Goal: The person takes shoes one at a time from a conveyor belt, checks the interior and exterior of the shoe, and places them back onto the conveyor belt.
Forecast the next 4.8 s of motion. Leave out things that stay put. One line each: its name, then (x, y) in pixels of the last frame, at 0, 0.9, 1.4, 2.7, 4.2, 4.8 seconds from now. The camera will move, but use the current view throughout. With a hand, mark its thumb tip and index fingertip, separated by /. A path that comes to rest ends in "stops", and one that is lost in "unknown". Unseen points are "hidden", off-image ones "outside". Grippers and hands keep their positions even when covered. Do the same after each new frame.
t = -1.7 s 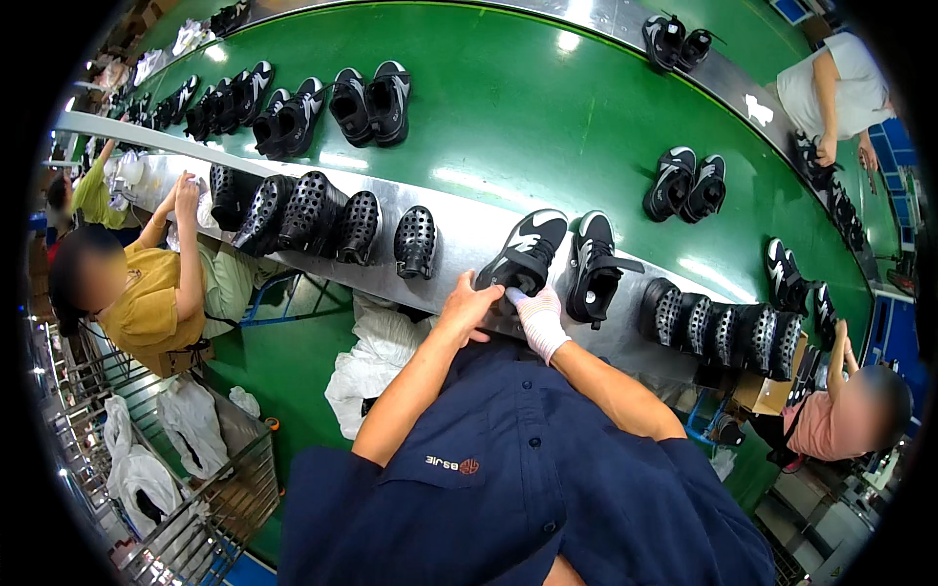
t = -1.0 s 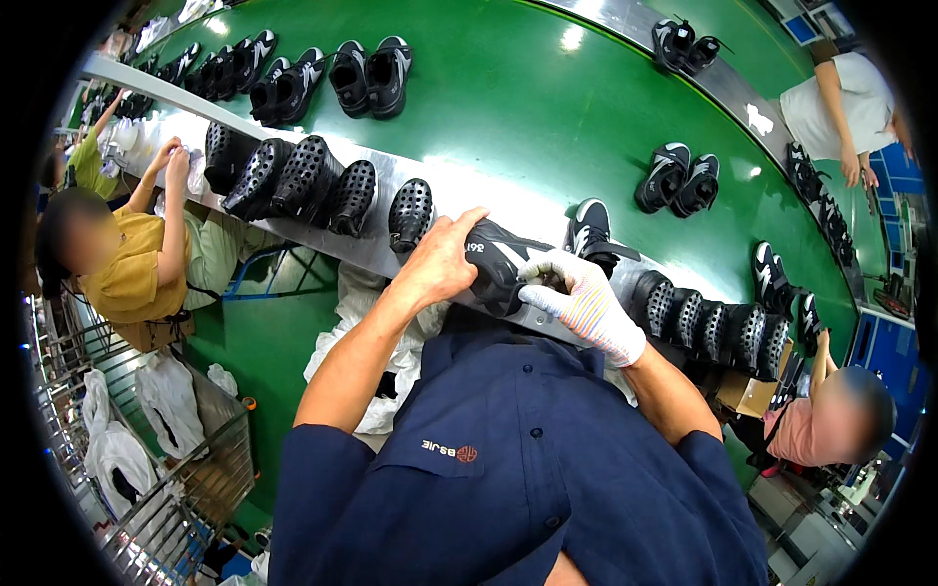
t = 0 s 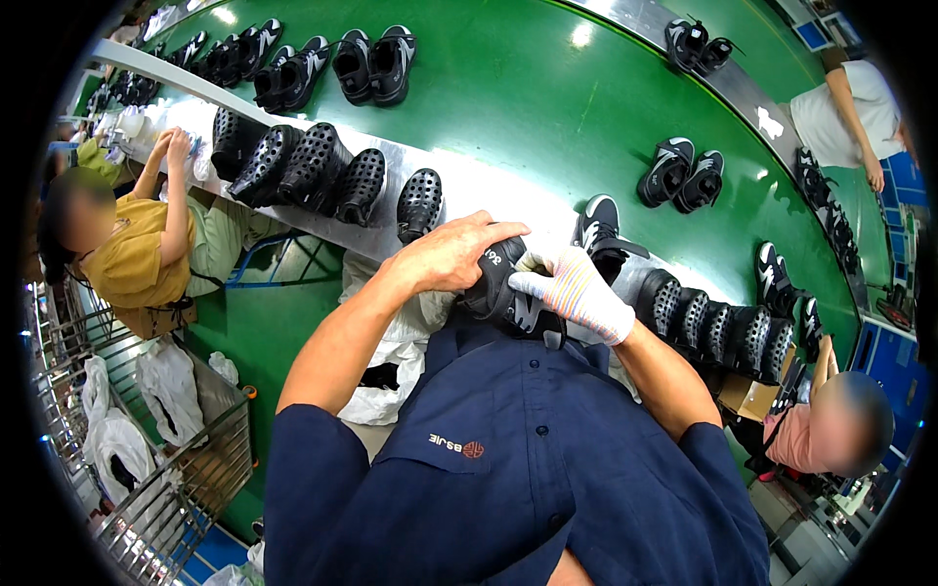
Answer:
black and white sneaker: (506, 286) (511, 221) stops
black and white sneaker: (601, 234) (601, 234) (601, 234) (628, 246) (641, 257) (627, 256)
left hand: (466, 268)/(522, 229) (482, 253)/(458, 232) (494, 248)/(485, 233) (562, 258)/(563, 253) (565, 261)/(550, 272) (562, 260)/(550, 272)
right hand: (513, 282)/(522, 285) (528, 258)/(535, 245) (517, 257)/(534, 253) (567, 271)/(574, 272) (595, 244)/(593, 254) (578, 272)/(572, 279)

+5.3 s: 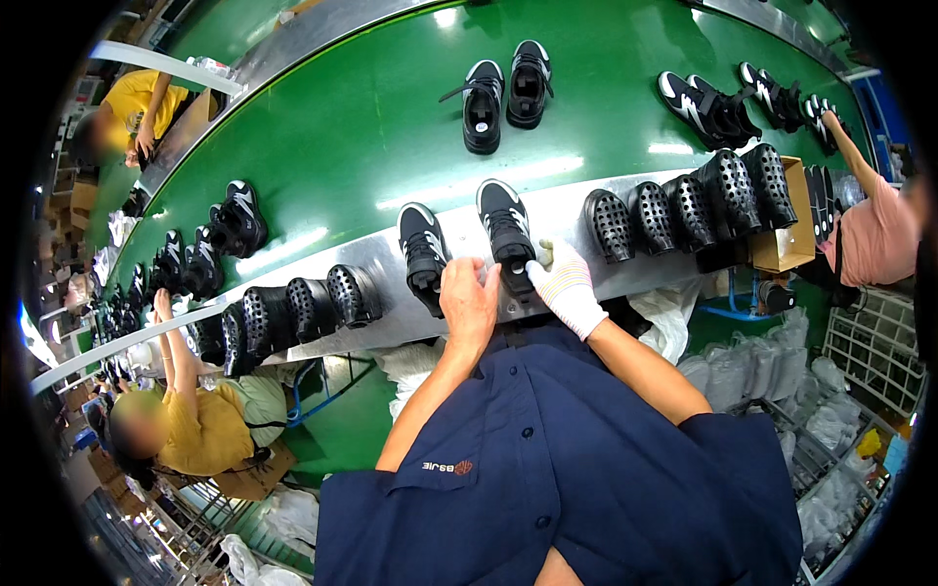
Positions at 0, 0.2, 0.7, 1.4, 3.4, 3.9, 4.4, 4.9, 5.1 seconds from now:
black and white sneaker: (422, 255) (422, 255) (422, 250) (304, 184) (225, 233) stops
black and white sneaker: (506, 231) (503, 225) (467, 235) (336, 173) (270, 208) stops
black and white sneaker: (528, 85) (528, 85) (528, 85) (496, 73) (487, 215) (471, 216) (480, 232) (480, 243) (484, 245)
black perforated shoe insert: hidden hidden hidden hidden (526, 289) (519, 281) (512, 270) (510, 300) (487, 297)
left hand: (495, 270)/(483, 267) (503, 262)/(497, 254) (456, 311)/(457, 286) (349, 218)/(338, 204) (513, 261)/(512, 231) (488, 251)/(488, 225) (493, 238)/(486, 228) (509, 250)/(506, 223) (509, 264)/(498, 242)
right hand: (531, 261)/(543, 248) (523, 263)/(537, 250) (491, 262)/(501, 256) (508, 127)/(518, 93) (531, 316)/(557, 307) (525, 301)/(556, 299) (513, 281)/(541, 281) (524, 330)/(551, 325) (491, 325)/(520, 317)

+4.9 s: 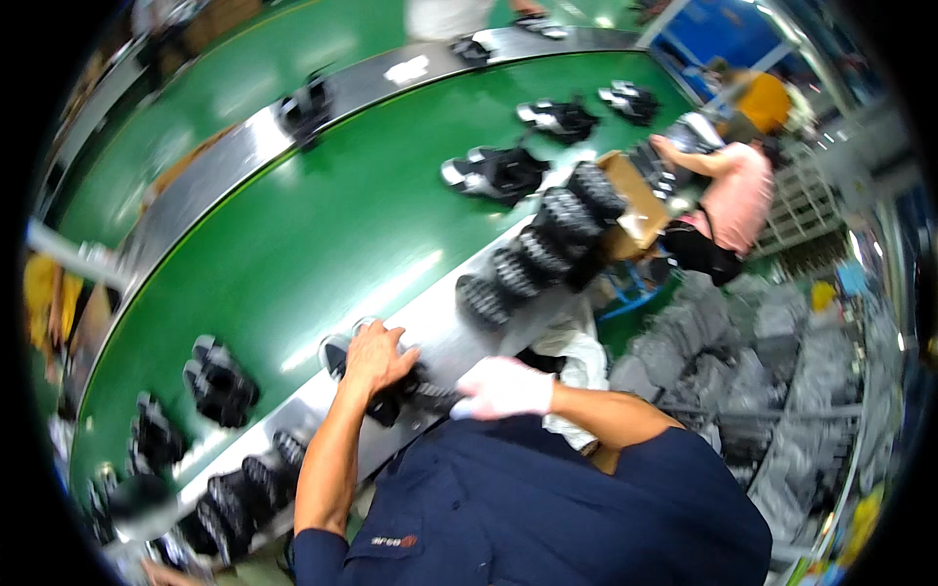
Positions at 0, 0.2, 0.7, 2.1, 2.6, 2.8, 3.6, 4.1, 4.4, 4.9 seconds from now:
black and white sneaker: (387, 362) (387, 363) (421, 353) (399, 350) (405, 356) (415, 356) (410, 344) (418, 336) (415, 337) (398, 343)
black perforated shoe insert: (432, 396) (413, 403) (438, 399) (417, 408) (440, 389) (436, 377) hidden hidden hidden hidden
left hand: (412, 358)/(400, 338) (417, 370)/(401, 357) (409, 349)/(401, 347) (410, 382)/(405, 354) (402, 355)/(406, 347) (417, 341)/(424, 328) (419, 334)/(437, 323) (437, 370)/(386, 331) (425, 365)/(388, 334) (404, 402)/(384, 400)
right hand: (455, 413)/(474, 399) (428, 423)/(448, 407) (440, 411)/(454, 406) (444, 424)/(444, 403) (453, 402)/(477, 404) (454, 378)/(467, 377) (433, 363)/(443, 353) (443, 359)/(448, 338) (437, 346)/(446, 338) (417, 355)/(429, 337)

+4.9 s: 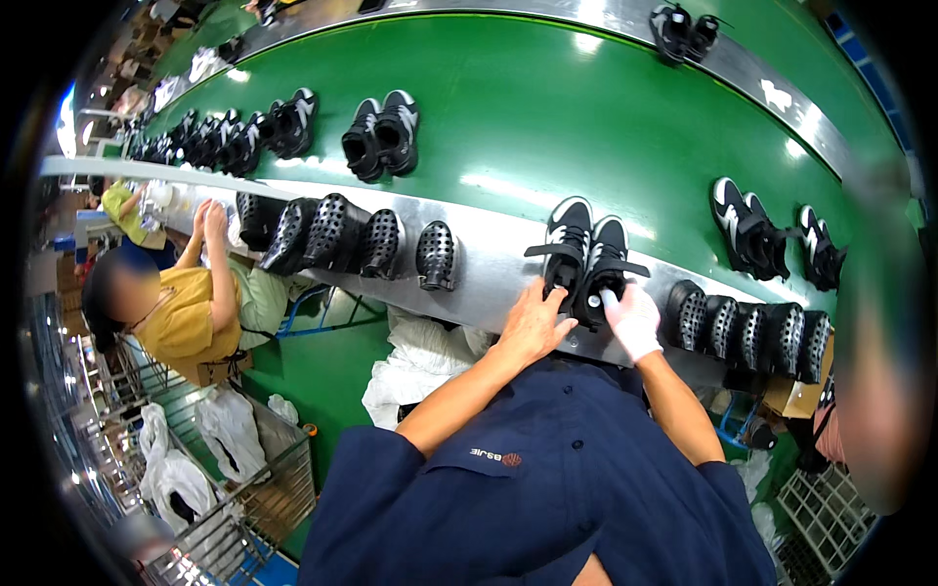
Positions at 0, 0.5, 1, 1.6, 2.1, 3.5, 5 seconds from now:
black perforated shoe insert: (383, 243) (383, 243) (468, 249) (491, 298) (494, 362) (553, 369) hidden
black perforated shoe insert: hidden hidden (467, 253) (504, 294) (540, 277) hidden hidden
left hand: (562, 314)/(551, 295) (392, 271)/(365, 261) (470, 304)/(443, 277) (481, 271)/(484, 280) (497, 355)/(485, 346) (565, 324)/(563, 326) (551, 277)/(552, 255)
right hand: (604, 293)/(623, 292) (502, 288)/(516, 273) (466, 268)/(471, 257) (500, 327)/(517, 298) (553, 303)/(543, 290) (555, 386)/(571, 382) (561, 302)/(585, 293)

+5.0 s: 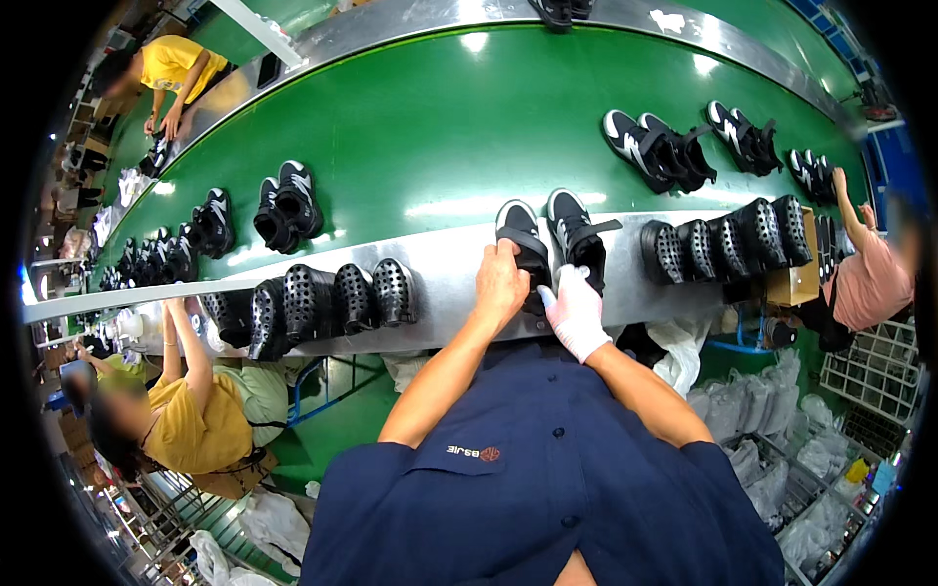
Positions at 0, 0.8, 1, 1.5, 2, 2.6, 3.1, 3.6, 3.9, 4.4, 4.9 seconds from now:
black and white sneaker: (523, 249) (523, 250) (532, 242) (360, 172) (323, 189) stops
black and white sneaker: (576, 240) (576, 240) (578, 241) (397, 165) (360, 181) stops
black and white sneaker: (638, 151) (638, 151) (638, 151) (626, 133) (563, 169) (497, 246) stops
black and white sneaker: (676, 151) (676, 151) (676, 151) (662, 125) (594, 159) (590, 239) (590, 239) (590, 239) (554, 253) (565, 239) (555, 251)
black perforated shoe insert: (661, 251) (661, 251) (661, 251) (661, 251) (661, 251) (661, 251) (675, 262) (576, 322) (559, 294) hidden hidden
left hand: (520, 270)/(513, 249) (511, 296)/(499, 271) (541, 325)/(551, 291) (410, 211)/(395, 194) (527, 217)/(502, 189) (486, 301)/(476, 285) (609, 290)/(610, 246) (565, 287)/(555, 264) (540, 268)/(540, 258) (558, 269)/(539, 222) (549, 265)/(534, 228)
right hand: (538, 289)/(557, 272) (566, 288)/(583, 285) (581, 270)/(596, 258) (651, 187)/(654, 154) (578, 210)/(592, 205) (688, 284)/(711, 275) (690, 306)/(708, 287) (589, 351)/(606, 350) (571, 312)/(585, 309) (571, 272)/(582, 263) (561, 263)/(572, 261)

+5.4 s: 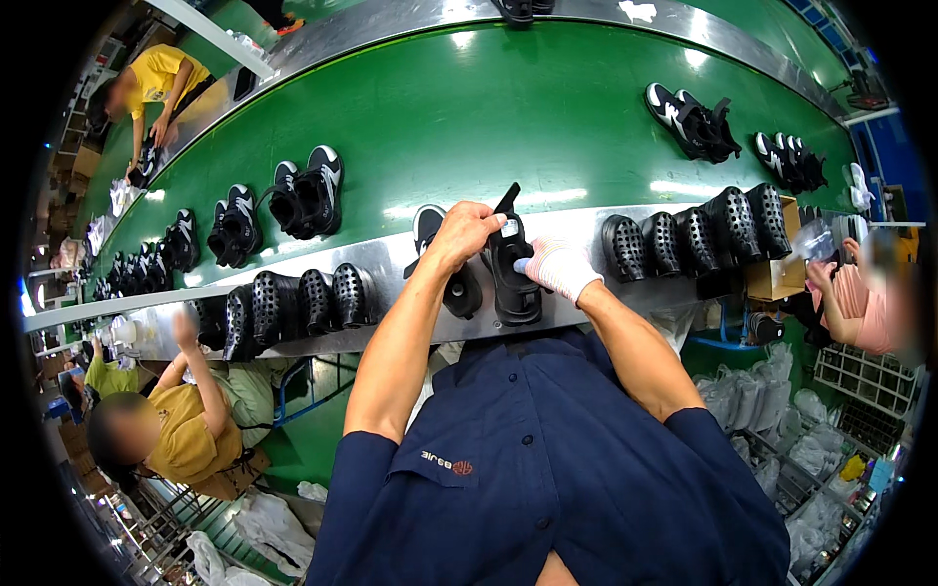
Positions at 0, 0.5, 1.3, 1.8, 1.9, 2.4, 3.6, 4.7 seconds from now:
black and white sneaker: (447, 264) (461, 245) (454, 244) (454, 244) (454, 244) (452, 242) (450, 247) (425, 335)
black and white sneaker: (511, 268) (506, 249) (499, 242) stops
black perforated shoe insert: (315, 302) (315, 302) (309, 292) (480, 315) (490, 323) hidden hidden hidden
left hand: (503, 218)/(493, 232) (483, 307)/(474, 290) (337, 319)/(313, 316) (478, 281)/(473, 273) (479, 277)/(475, 273) (482, 260)/(479, 245) (453, 271)/(449, 256) (414, 338)/(427, 295)
right hand: (519, 266)/(538, 266) (517, 266)/(531, 263) (468, 297)/(480, 285) (479, 327)/(501, 315) (485, 334)/(516, 316) (498, 281)/(515, 280) (479, 275)/(494, 276) (466, 326)/(474, 324)

